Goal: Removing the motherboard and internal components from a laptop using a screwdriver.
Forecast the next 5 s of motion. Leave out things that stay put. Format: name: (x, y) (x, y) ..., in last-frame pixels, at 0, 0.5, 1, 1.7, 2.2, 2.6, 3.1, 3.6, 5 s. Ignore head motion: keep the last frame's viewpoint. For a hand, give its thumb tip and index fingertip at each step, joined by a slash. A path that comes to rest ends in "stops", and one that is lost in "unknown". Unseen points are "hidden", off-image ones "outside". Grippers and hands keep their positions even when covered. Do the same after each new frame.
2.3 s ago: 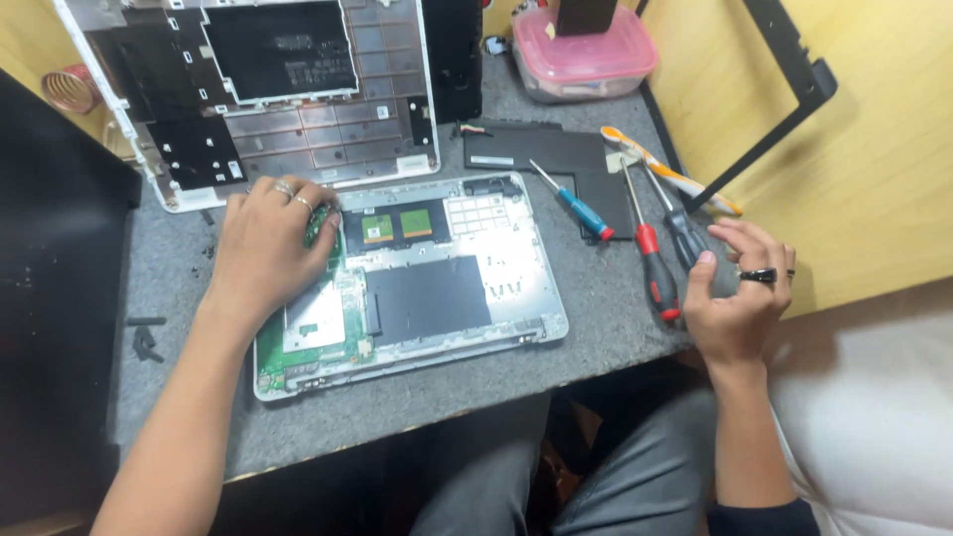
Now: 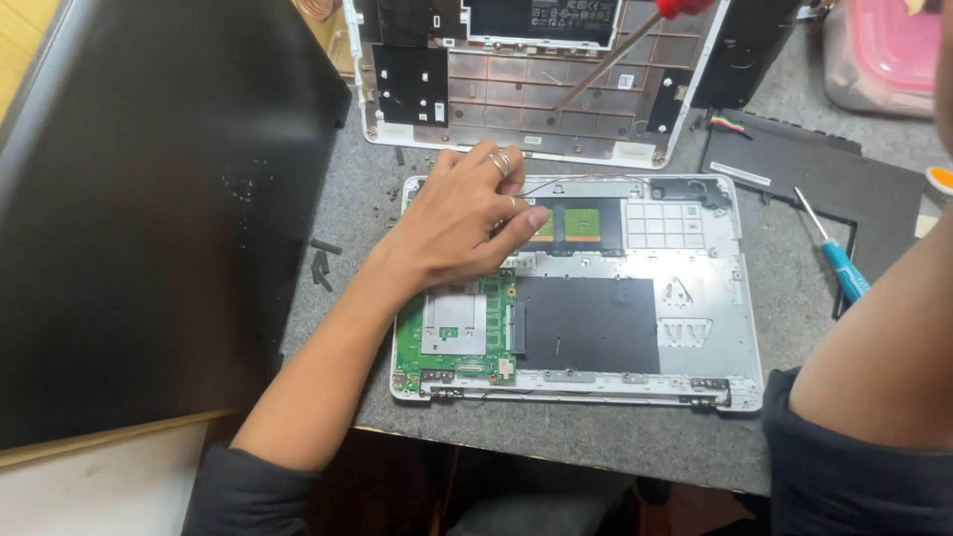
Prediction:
red and black screwdriver: hidden hidden (510, 155) (439, 93) (382, 116) (384, 113) (387, 121) (387, 119) (375, 122)
left hand: (544, 222)/(490, 239) (464, 159)/(471, 209) (387, 104)/(437, 165) (396, 184)/(415, 189) (388, 176)/(365, 202) (394, 178)/(371, 194) (396, 186)/(376, 202) (402, 193)/(392, 204) (393, 178)/(405, 181)

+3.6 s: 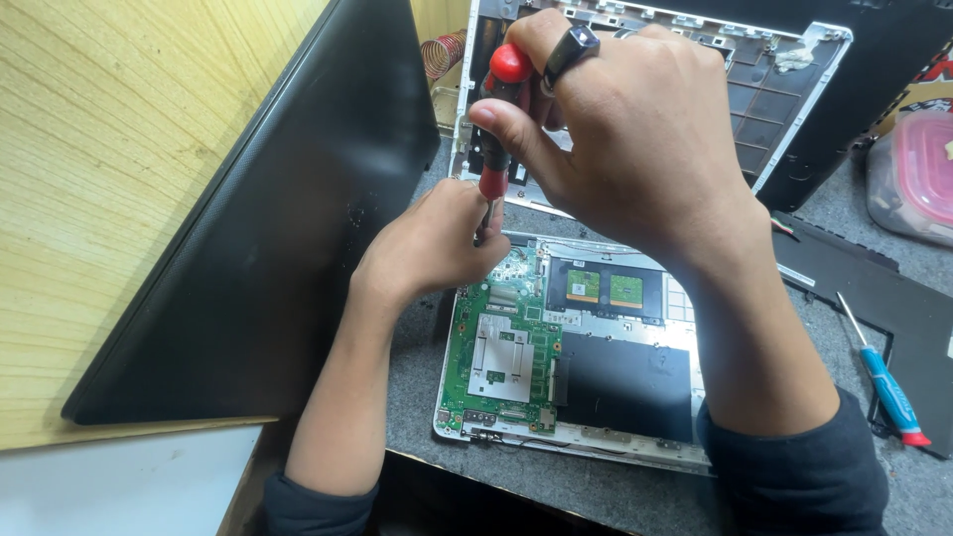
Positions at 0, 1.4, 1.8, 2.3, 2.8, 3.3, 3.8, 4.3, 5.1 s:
red and black screwdriver: (494, 176) (490, 181) (486, 183) (479, 184) (487, 191) (490, 189) (485, 182) (473, 181) (554, 113)
left hand: (494, 240)/(485, 249) (492, 227)/(500, 231) (491, 219)/(497, 219) (499, 231)/(483, 228) (502, 235)/(491, 219) (497, 229)/(512, 228) (525, 223)/(482, 212) (508, 225)/(469, 213) (476, 247)/(470, 250)
right hand: (479, 110)/(540, 66) (521, 158)/(498, 92) (459, 99)/(545, 57) (499, 148)/(495, 88) (448, 113)/(535, 98) (513, 135)/(497, 123) (463, 139)/(464, 77) (456, 121)/(464, 58) (539, 52)/(609, 50)

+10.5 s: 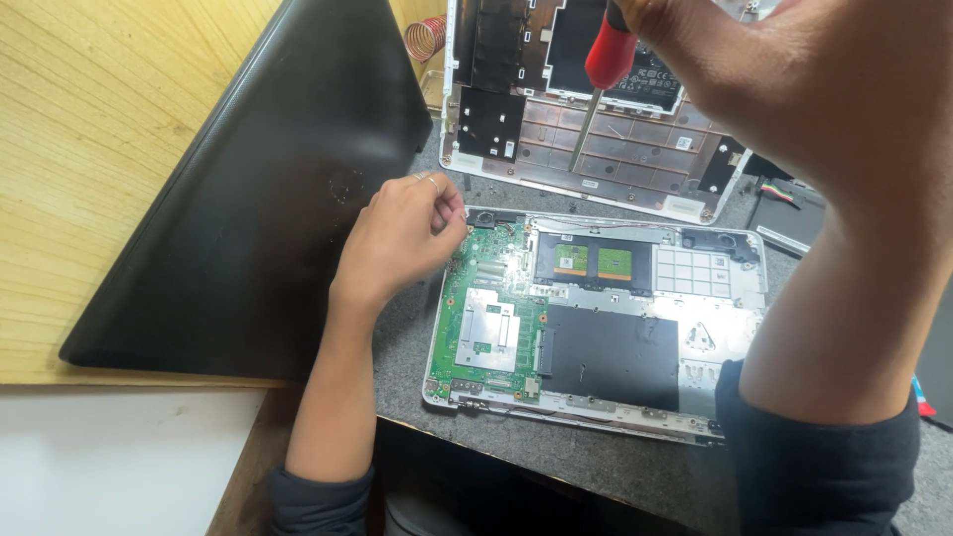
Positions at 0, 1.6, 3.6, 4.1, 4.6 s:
red and black screwdriver: (610, 55) (476, 133) hidden hidden (531, 91)
left hand: (455, 218)/(454, 224) (424, 213)/(446, 212) (429, 104)/(418, 91) (463, 105)/(458, 63) (431, 234)/(454, 215)
right hand: outside/(814, 68) (472, 90)/(502, 83) unknown

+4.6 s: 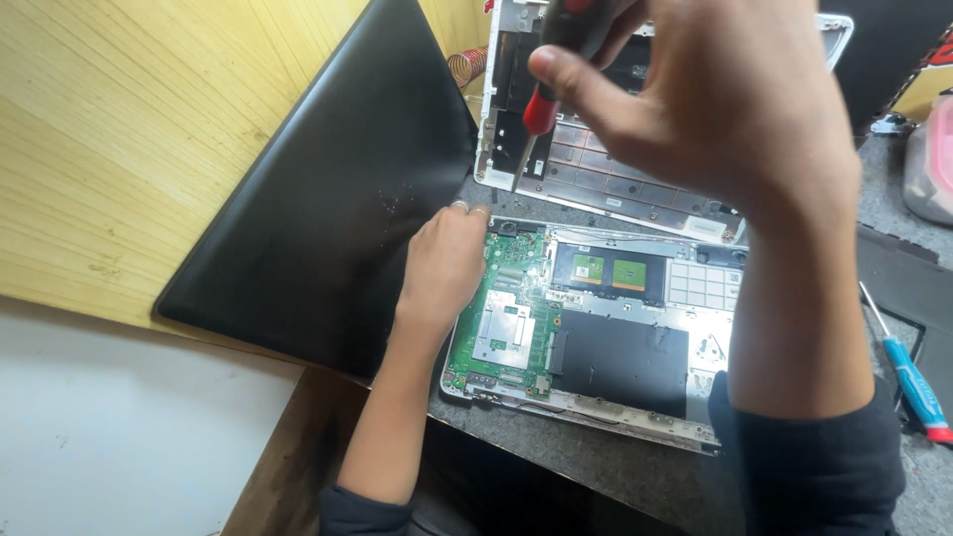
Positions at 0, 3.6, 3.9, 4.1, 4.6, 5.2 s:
red and black screwdriver: (542, 109) hidden (635, 89) (593, 128) (857, 364) (885, 428)
left hand: (457, 239)/(479, 223) (503, 226)/(504, 214) (497, 201)/(493, 216) (516, 237)/(497, 227) (600, 315)/(604, 218) (579, 297)/(586, 284)

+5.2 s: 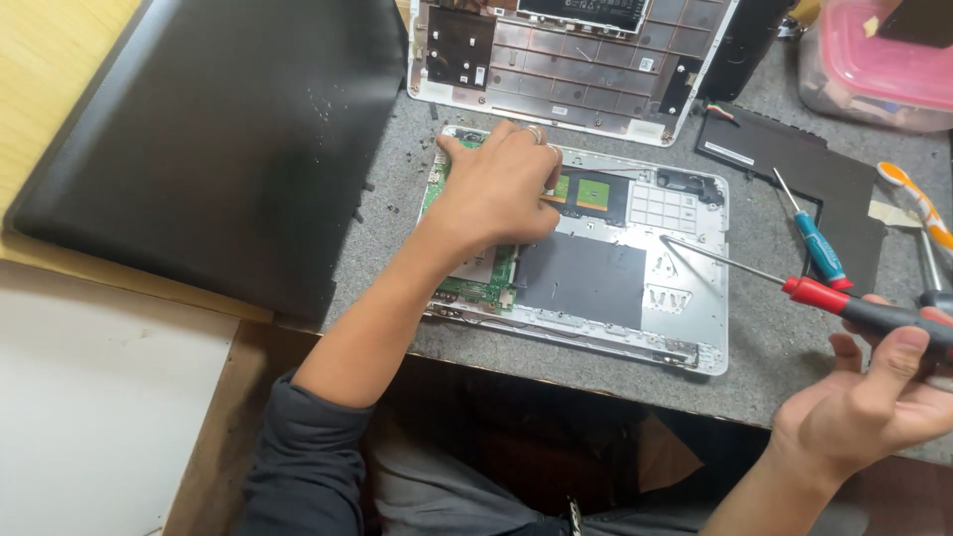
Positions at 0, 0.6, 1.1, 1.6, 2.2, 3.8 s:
red and black screwdriver: (819, 295) (818, 298) (716, 321) (482, 283) (442, 283) hidden
left hand: (537, 207)/(541, 194) (549, 105)/(535, 112) (538, 109)/(526, 113) (514, 97)/(504, 104) (520, 110)/(507, 117) (416, 300)/(414, 292)
right hand: (916, 329)/(926, 322) (885, 336)/(886, 314) (828, 350)/(815, 313) (542, 276)/(599, 214) (485, 270)/(539, 203) unknown

